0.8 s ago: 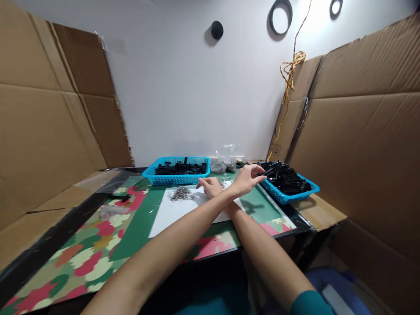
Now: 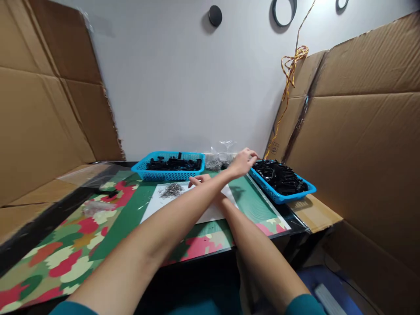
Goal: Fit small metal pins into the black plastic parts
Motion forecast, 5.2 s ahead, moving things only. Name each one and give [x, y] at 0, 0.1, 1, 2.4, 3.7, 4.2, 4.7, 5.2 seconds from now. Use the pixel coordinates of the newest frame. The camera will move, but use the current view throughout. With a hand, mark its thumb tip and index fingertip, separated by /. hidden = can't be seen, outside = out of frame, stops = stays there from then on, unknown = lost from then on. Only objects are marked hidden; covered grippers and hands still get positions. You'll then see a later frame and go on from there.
black plastic part: hidden hidden hidden [175, 183] [183, 189] [179, 191] [182, 191] [183, 187]
left hand: [256, 157]/[258, 159] [230, 155]/[233, 155] [197, 172]/[198, 167] [178, 185]/[179, 180] [191, 191]/[194, 191] [191, 189]/[191, 191] [190, 194]/[189, 196] [184, 191]/[190, 184]

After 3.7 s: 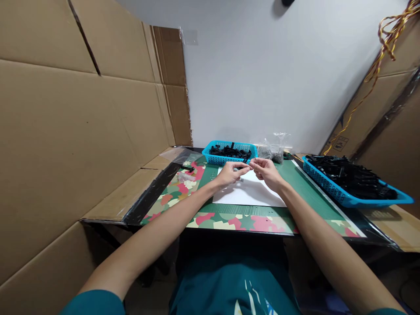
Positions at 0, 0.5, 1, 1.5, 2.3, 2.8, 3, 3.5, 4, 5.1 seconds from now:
black plastic part: [243, 166] [240, 167] [240, 168] [242, 165] [244, 164] [245, 165] [245, 165] [246, 166] [244, 168] [253, 181]
left hand: [252, 168]/[251, 170] [252, 166]/[248, 169] [248, 171]/[245, 174] [243, 169]/[246, 163] [246, 174]/[245, 162] [245, 175]/[247, 164] [245, 174]/[249, 166] [244, 175]/[249, 167] [246, 167]/[249, 171] [249, 183]/[249, 182]
right hand: [250, 162]/[253, 166] [248, 164]/[250, 168] [245, 168]/[248, 171] [248, 164]/[250, 167] [247, 169]/[246, 171] [246, 171]/[244, 171] [247, 172]/[244, 173] [246, 171]/[244, 173] [246, 168]/[245, 168] [260, 156]/[249, 168]

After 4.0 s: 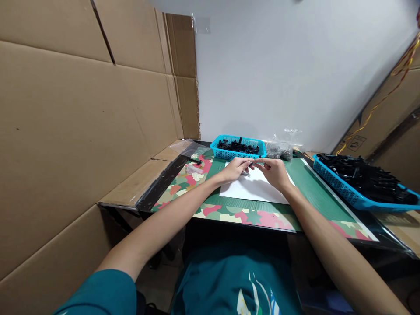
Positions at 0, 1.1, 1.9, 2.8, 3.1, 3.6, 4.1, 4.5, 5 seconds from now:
black plastic part: [251, 163] [259, 175] [258, 176] [245, 162] [239, 156] stops
left hand: [254, 162]/[257, 166] [255, 178]/[255, 177] [257, 180]/[256, 180] [251, 162]/[247, 164] [240, 157]/[238, 155] [241, 158]/[242, 157] [243, 159]/[244, 159] stops
right hand: [254, 162]/[252, 163] [269, 150]/[256, 163] [258, 150]/[260, 172] [295, 145]/[286, 164] [276, 153]/[276, 167] [267, 162]/[269, 174] [267, 161]/[268, 174] [266, 162]/[267, 175] [265, 164]/[268, 178]

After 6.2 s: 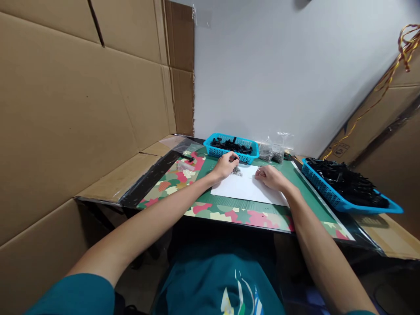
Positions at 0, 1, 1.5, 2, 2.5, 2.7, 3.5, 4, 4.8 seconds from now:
right hand: [257, 177]/[257, 179] [263, 169]/[263, 171] [259, 176]/[260, 178] [259, 176]/[260, 180] [260, 176]/[261, 179] [261, 177]/[261, 179] [261, 176]/[262, 180] [263, 178]/[262, 182] [257, 179]/[259, 181]

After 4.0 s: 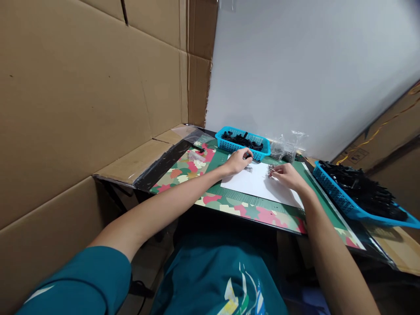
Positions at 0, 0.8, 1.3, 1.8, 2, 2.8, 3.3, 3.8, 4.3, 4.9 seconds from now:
black plastic part: [249, 156] [249, 157] [250, 156] [251, 158] [252, 159] [259, 164] [258, 166] [258, 167] [259, 171] [259, 173]
left hand: [250, 159]/[252, 158] [251, 160]/[253, 159] [252, 159]/[253, 159] [252, 161]/[254, 160] [252, 161]/[253, 160] [262, 167]/[262, 167] [260, 168]/[262, 169] [260, 172]/[261, 169] [261, 174]/[259, 174] [262, 176]/[259, 179]
right hand: [273, 175]/[271, 179] [266, 176]/[268, 178] [270, 177]/[271, 181] [269, 176]/[271, 179] [269, 177]/[270, 180] [269, 159]/[267, 165] [262, 163]/[262, 168] [261, 167]/[261, 171] [266, 172]/[265, 174] [264, 173]/[266, 175]

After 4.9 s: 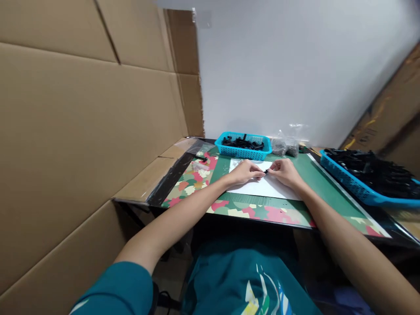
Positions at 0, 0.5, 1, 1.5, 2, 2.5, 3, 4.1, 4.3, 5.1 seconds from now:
black plastic part: [263, 171] [265, 173] [266, 173] [268, 174] [268, 174] [267, 173] [264, 170] [302, 123] [332, 128] hidden
left hand: [266, 174]/[264, 178] [268, 176]/[264, 180] [267, 176]/[266, 179] [266, 178]/[268, 177] [267, 178]/[268, 177] [268, 176]/[262, 180] [264, 175]/[267, 170] [303, 122]/[302, 127] [335, 131]/[333, 128] [291, 129]/[298, 131]
right hand: [269, 171]/[271, 173] [269, 171]/[273, 176] [288, 149]/[273, 156] [276, 151]/[279, 173] [274, 152]/[277, 172] [271, 150]/[273, 171] [277, 147]/[273, 167] [268, 152]/[267, 165] [269, 155]/[264, 160] [263, 159]/[265, 174]

